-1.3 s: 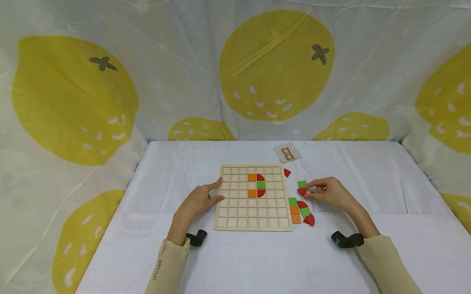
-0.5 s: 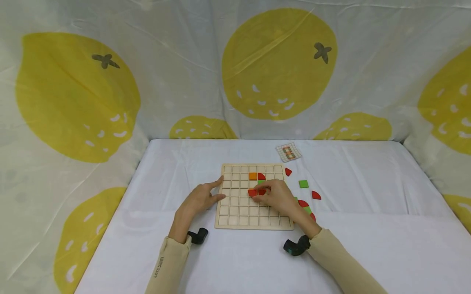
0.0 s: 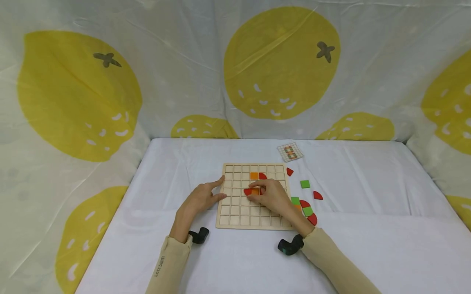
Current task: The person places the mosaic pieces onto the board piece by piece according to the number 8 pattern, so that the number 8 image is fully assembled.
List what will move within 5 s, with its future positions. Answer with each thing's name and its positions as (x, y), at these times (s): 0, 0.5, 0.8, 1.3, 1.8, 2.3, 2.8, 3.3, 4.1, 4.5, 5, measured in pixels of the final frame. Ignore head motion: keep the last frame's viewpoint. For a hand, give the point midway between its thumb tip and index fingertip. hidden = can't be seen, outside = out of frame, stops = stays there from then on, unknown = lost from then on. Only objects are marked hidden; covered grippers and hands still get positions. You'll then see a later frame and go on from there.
right hand: (241, 193) (240, 192) (240, 192) (244, 191) (281, 182) (302, 182) (300, 185) (298, 186) (295, 186) stops

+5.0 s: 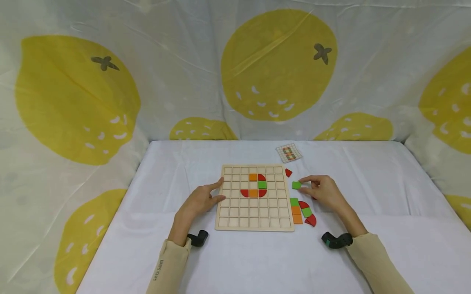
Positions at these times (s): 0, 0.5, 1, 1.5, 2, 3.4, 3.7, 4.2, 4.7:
green square tile: (297, 185) (294, 182) (268, 184) (250, 185) (247, 185) stops
right hand: (293, 188) (289, 183) (263, 185) (244, 185) (242, 185) (264, 181) (281, 179) stops

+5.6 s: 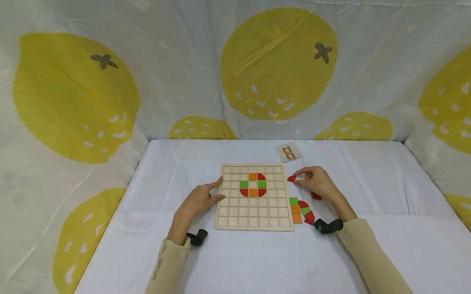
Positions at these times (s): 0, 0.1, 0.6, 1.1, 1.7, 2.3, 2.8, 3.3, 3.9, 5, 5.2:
red quarter-circle tile: (291, 179) (293, 179) (272, 173) (250, 176) (245, 177) stops
right hand: (287, 179) (288, 179) (267, 174) (243, 177) (239, 178) (238, 177) (241, 176) (269, 178) (302, 185) (309, 197) (309, 197)

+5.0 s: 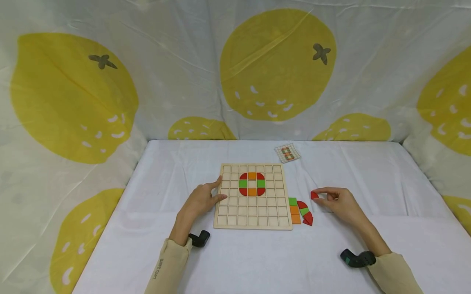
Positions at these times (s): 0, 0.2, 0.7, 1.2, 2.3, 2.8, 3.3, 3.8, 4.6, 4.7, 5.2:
red quarter-circle tile: (314, 195) (314, 196) (312, 192) (282, 192) (262, 200) stops
right hand: (308, 198) (308, 197) (305, 194) (275, 195) (257, 203) (256, 204) (278, 200) (295, 209) (287, 203) (288, 202) (292, 199)

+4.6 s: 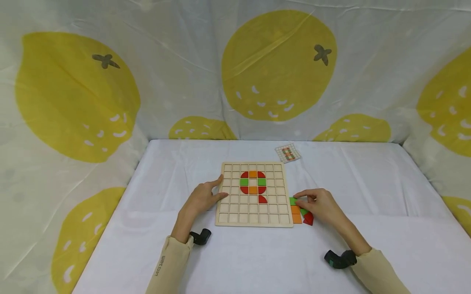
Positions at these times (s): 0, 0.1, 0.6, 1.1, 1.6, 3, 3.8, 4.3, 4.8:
green square tile: (293, 201) (293, 201) (296, 200) (299, 196) (295, 193) (263, 208) stops
right hand: (288, 201) (289, 201) (293, 198) (294, 197) (291, 197) (259, 210) (257, 204) stops

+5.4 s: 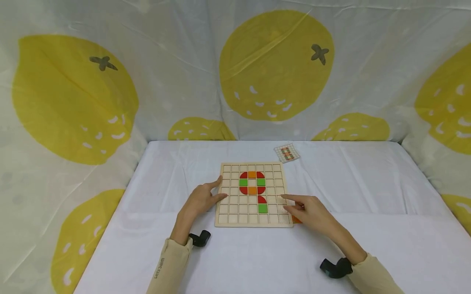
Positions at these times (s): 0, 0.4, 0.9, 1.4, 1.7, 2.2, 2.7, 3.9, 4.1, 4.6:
red quarter-circle tile: (306, 202) (306, 202) (308, 201) (313, 201) (313, 200) (317, 201) (314, 196) (278, 210) (269, 218) (265, 218)
right hand: (276, 203) (294, 205) (301, 205) (304, 204) (306, 203) (311, 204) (310, 200) (272, 214) (262, 221) (258, 220)

